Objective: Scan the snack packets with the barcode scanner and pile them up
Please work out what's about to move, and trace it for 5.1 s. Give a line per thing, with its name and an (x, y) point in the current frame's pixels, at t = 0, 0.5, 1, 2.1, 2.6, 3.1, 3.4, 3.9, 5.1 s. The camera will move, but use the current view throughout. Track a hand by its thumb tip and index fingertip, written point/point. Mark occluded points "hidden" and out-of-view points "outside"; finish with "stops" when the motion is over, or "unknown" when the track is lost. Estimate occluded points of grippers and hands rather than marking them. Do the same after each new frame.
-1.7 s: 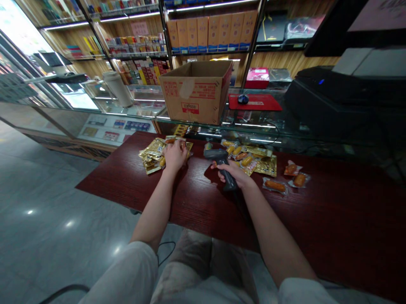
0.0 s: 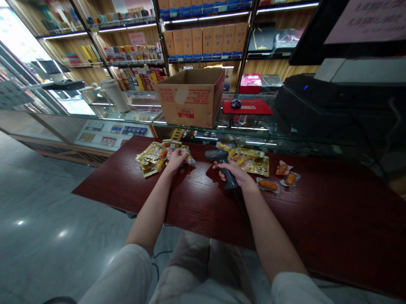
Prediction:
black handheld barcode scanner: (224, 165) (217, 170) (221, 166) (229, 161) (226, 164) (224, 164) (225, 163) (244, 160) (238, 155)
clear packet with yellow snack: (189, 159) (188, 157) (182, 156) (175, 150) (175, 150) (175, 150) hidden hidden hidden
clear packet with yellow snack: (223, 164) (223, 164) (223, 164) (223, 164) (193, 155) (195, 157) (191, 153) hidden hidden
clear packet with yellow snack: hidden hidden hidden hidden hidden hidden hidden (222, 153) (207, 152)
left hand: (190, 152)/(186, 153) (187, 151)/(185, 149) (183, 152)/(181, 145) (213, 170)/(214, 162) (194, 153)/(195, 162) (194, 156)/(191, 165) (191, 153)/(192, 151) (172, 151)/(173, 146) (205, 153)/(207, 156)
right hand: (217, 166)/(217, 163) (210, 168)/(210, 166) (215, 165)/(214, 163) (222, 159)/(222, 157) (220, 163)/(219, 161) (216, 163)/(215, 161) (220, 161)/(219, 160) (239, 153)/(240, 153) (230, 155)/(232, 154)

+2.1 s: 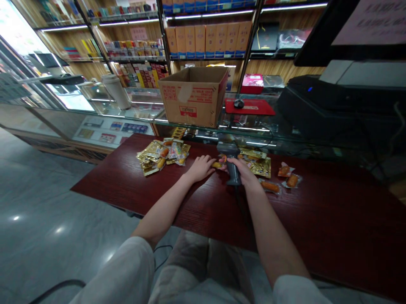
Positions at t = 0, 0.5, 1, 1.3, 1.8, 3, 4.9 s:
black handheld barcode scanner: (232, 161) (229, 165) (226, 164) (228, 163) (246, 160) (241, 156) (259, 161)
clear packet with yellow snack: (219, 165) (198, 155) (200, 157) (195, 152) hidden hidden hidden
clear packet with yellow snack: hidden hidden hidden hidden (224, 153) (209, 152) hidden
left hand: (215, 170)/(216, 162) (196, 152)/(197, 161) (196, 155)/(193, 164) (193, 152)/(194, 151) (174, 149)/(174, 145) (207, 153)/(208, 155) (179, 145)/(177, 137)
right hand: (225, 159)/(224, 158) (223, 163)/(222, 161) (218, 163)/(218, 161) (222, 161)/(221, 160) (241, 154)/(242, 154) (233, 155)/(234, 154) (251, 155)/(251, 156)

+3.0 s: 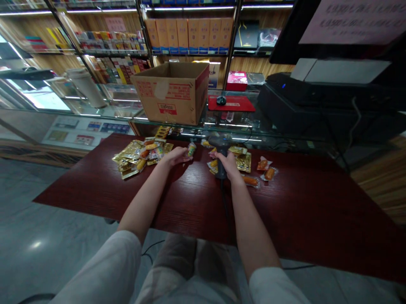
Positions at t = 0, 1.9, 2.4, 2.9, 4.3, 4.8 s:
black handheld barcode scanner: (221, 153) (240, 157) (224, 164) (228, 160) (217, 165) (213, 156)
clear packet with yellow snack: hidden (208, 143) (206, 152) (192, 154) hidden hidden
left hand: (190, 151)/(191, 154) (159, 145)/(157, 136) (205, 168)/(204, 161) (187, 147)/(185, 150) (160, 146)/(159, 138) (171, 144)/(167, 135)
right hand: (213, 152)/(215, 151) (233, 151)/(233, 152) (221, 160)/(221, 159) (222, 159)/(222, 158) (211, 163)/(209, 165) (208, 153)/(207, 153)

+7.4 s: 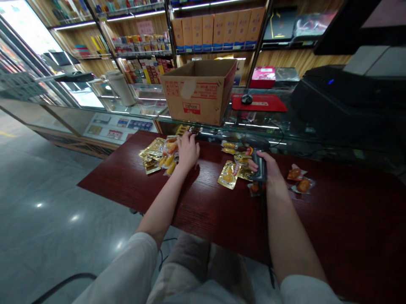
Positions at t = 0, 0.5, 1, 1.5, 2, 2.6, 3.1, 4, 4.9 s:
black handheld barcode scanner: (259, 156) (253, 157) (229, 163) (226, 175) (232, 171) (252, 164) (254, 162) (248, 163) (232, 170)
clear packet with yellow snack: (229, 151) (227, 150) (197, 162) (193, 163) (192, 153) hidden hidden hidden hidden
gold foil snack packet: (228, 175) (228, 175) (228, 175) (228, 175) (228, 175) (228, 175) (228, 175) (216, 164) (196, 149)
left hand: (197, 143)/(195, 135) (227, 152)/(226, 151) (200, 159)/(199, 157) (197, 159)/(195, 158) (194, 152)/(195, 151) (177, 147)/(170, 138) (205, 155)/(201, 144) (208, 162)/(210, 156) (193, 151)/(198, 148)
right hand: (256, 152)/(249, 151) (249, 155)/(245, 155) (223, 163)/(221, 162) (220, 174)/(219, 172) (225, 171)/(224, 169) (246, 159)/(243, 162) (252, 154)/(248, 154) (242, 160)/(240, 160) (225, 169)/(225, 167)

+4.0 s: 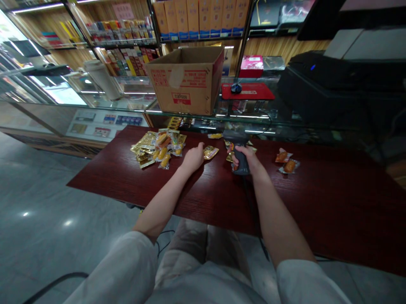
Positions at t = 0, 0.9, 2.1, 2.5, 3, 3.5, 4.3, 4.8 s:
black handheld barcode scanner: (240, 149) (225, 157) (256, 156) (254, 156) (251, 154) (245, 156) (214, 156) (212, 156)
gold foil snack packet: (210, 153) (190, 140) (165, 134) (164, 138) (164, 138) (164, 138) hidden hidden
gold foil snack packet: hidden hidden (236, 146) (236, 146) (234, 146) (209, 136) (177, 142) (183, 144)
left hand: (202, 153)/(203, 146) (186, 143)/(191, 140) (172, 138)/(174, 135) (212, 140)/(212, 136) (235, 148)/(232, 141) (207, 143)/(208, 140) (176, 132)/(185, 132) (175, 132)/(192, 140)
right hand: (234, 147)/(232, 148) (218, 156)/(219, 155) (252, 148)/(247, 151) (249, 149)/(244, 153) (245, 149)/(242, 151) (240, 150)/(234, 152) (209, 153)/(207, 152) (206, 153)/(204, 153)

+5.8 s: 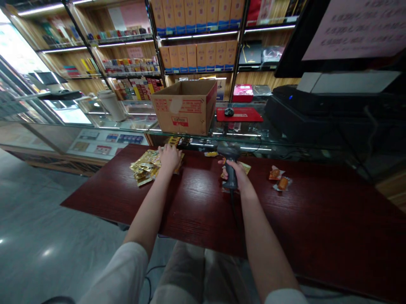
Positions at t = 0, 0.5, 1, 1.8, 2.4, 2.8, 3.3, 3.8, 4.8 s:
black handheld barcode scanner: (230, 164) (229, 165) (214, 170) (215, 171) (229, 168) (231, 165) (239, 166) (226, 164) (213, 171)
clear packet with yellow snack: (211, 154) (210, 152) (187, 157) (185, 154) hidden hidden hidden hidden hidden
clear packet with orange snack: (233, 187) (233, 187) (233, 187) (233, 187) (233, 187) (213, 178) (202, 167) (198, 163) (188, 154)
left hand: (181, 151)/(178, 148) (210, 155)/(210, 156) (190, 157)/(187, 158) (185, 155)/(186, 150) (165, 153)/(166, 150) (211, 179)/(212, 171) (201, 170)/(201, 166) unknown
right hand: (226, 160)/(226, 160) (225, 160)/(224, 160) (209, 168)/(208, 168) (210, 169)/(210, 167) (224, 165)/(226, 166) (226, 160)/(225, 159) (237, 161)/(237, 160) (221, 161)/(220, 160) (208, 170)/(208, 168)

